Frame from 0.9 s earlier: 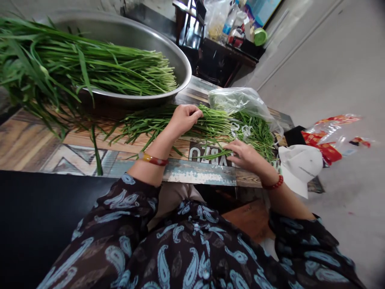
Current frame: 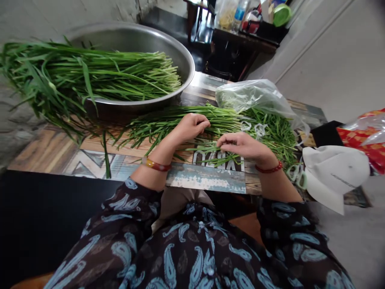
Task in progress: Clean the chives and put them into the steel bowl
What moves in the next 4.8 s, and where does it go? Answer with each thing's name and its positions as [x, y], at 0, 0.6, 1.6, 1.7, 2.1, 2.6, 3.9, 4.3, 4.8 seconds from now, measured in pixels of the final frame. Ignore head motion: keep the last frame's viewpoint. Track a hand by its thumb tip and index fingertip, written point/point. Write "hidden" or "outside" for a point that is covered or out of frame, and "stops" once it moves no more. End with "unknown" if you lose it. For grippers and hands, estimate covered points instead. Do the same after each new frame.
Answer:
small bunch of green chives: hidden hidden [213, 129] [214, 126] [217, 128] [219, 132] [211, 113] [202, 110] [208, 116]
left hand: [208, 124]/[210, 130] [217, 150]/[214, 155] [213, 128]/[211, 130] [211, 127]/[210, 129] [214, 128]/[213, 128] [218, 135]/[213, 141] [211, 119]/[209, 127] [210, 115]/[207, 122] [214, 119]/[212, 125]
right hand: [220, 147]/[218, 149] [243, 121]/[236, 123] [233, 127]/[230, 130] [238, 123]/[235, 124] [231, 127]/[229, 127] [224, 131]/[224, 133] [246, 118]/[242, 123] [237, 122]/[233, 112] [238, 122]/[234, 122]

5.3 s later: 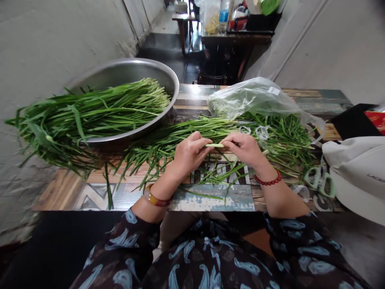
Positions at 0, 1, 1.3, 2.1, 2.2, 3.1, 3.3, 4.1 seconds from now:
small bunch of green chives: [211, 145] [218, 160] [214, 149] [214, 153] [214, 154] [204, 136] [205, 138] [198, 135]
left hand: [212, 146]/[212, 143] [216, 162]/[216, 163] [214, 151]/[212, 156] [209, 153]/[211, 154] [208, 153]/[211, 154] [206, 140]/[208, 133] [205, 141]/[205, 144] [202, 134]/[205, 137]
right hand: [223, 142]/[222, 147] [229, 137]/[228, 137] [227, 139]/[229, 146] [226, 142]/[223, 144] [233, 134]/[229, 136] [221, 146]/[214, 144] [230, 136]/[222, 136] [227, 141]/[224, 141]

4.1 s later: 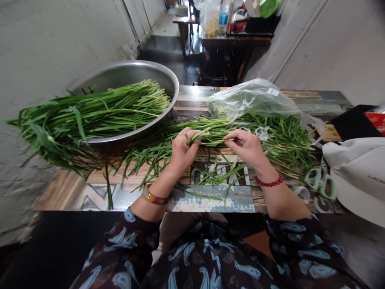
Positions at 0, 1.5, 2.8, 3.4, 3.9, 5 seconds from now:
small bunch of green chives: [197, 136] [208, 148] [211, 151] [211, 155] [212, 157] [206, 144]
left hand: [201, 135]/[205, 138] [210, 148]/[210, 150] [208, 150]/[208, 151] [206, 149]/[207, 152] [207, 149]/[205, 153] [206, 142]/[206, 143]
right hand: [226, 142]/[224, 142] [216, 146]/[219, 145] [221, 145]/[224, 150] [229, 145]/[228, 143] [226, 139]/[227, 144] [235, 133]/[233, 130]

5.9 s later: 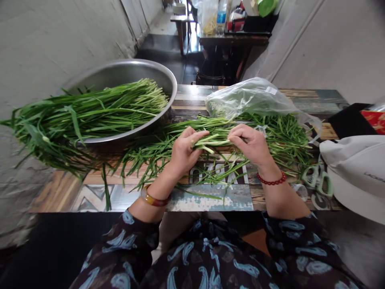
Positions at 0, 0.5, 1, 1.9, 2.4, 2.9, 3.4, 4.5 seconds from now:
small bunch of green chives: [204, 143] [210, 157] [211, 158] [211, 157] [204, 145] [199, 148] [210, 149] [211, 152]
left hand: [205, 142]/[210, 135] [209, 147]/[208, 149] [205, 148]/[206, 153] [203, 147]/[206, 150] [203, 146]/[207, 143] [197, 141]/[199, 133] [207, 149]/[214, 143] [202, 149]/[208, 149]
right hand: [229, 137]/[231, 144] [225, 143]/[223, 145] [228, 134]/[228, 143] [234, 130]/[233, 141] [238, 129]/[234, 130] [228, 136]/[228, 137] [221, 142]/[222, 149] [232, 129]/[230, 137]

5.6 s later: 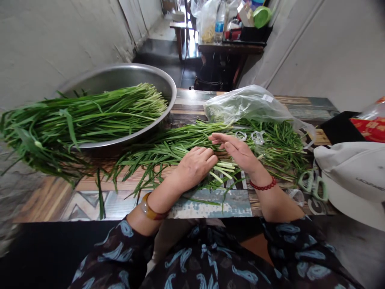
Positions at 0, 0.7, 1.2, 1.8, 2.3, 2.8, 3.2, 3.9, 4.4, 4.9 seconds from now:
small bunch of green chives: [220, 167] [205, 152] [190, 137] [193, 138] [193, 138] [194, 139] [190, 136] [208, 151] [180, 133] [180, 135]
left hand: [211, 161]/[212, 164] [200, 151]/[203, 149] [201, 140]/[198, 145] [202, 143]/[198, 148] [203, 143]/[199, 149] [203, 144]/[199, 149] [201, 140]/[200, 144] [213, 157]/[212, 157] [199, 138]/[196, 137] [197, 142]/[196, 139]
right hand: [226, 143]/[212, 137] [213, 151]/[205, 149] [239, 132]/[233, 130] [232, 136]/[227, 133] [234, 132]/[226, 122] [231, 134]/[226, 135] [239, 134]/[235, 133] [219, 156]/[221, 151] [221, 145]/[215, 134] [225, 139]/[220, 135]

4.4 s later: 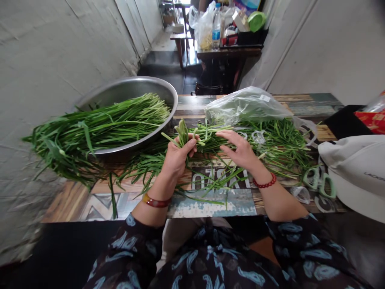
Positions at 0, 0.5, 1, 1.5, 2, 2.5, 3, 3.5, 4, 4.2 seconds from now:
small bunch of green chives: [182, 136] [182, 139] [182, 137] [199, 148] [205, 152] [205, 149] [202, 149] [204, 149] [204, 148] [205, 150]
left hand: [199, 140]/[198, 139] [198, 143]/[197, 141] [198, 141]/[199, 140] [211, 154]/[209, 155] [215, 158]/[207, 164] [214, 156]/[207, 161] [214, 155]/[203, 162] stops
right hand: [221, 146]/[216, 136] [225, 140]/[220, 137] [207, 169]/[199, 164] [208, 154]/[207, 150] [216, 149]/[212, 151] [216, 147]/[214, 150] [236, 134]/[232, 142] [215, 147]/[215, 151] [230, 140]/[227, 143] [218, 150]/[218, 147]

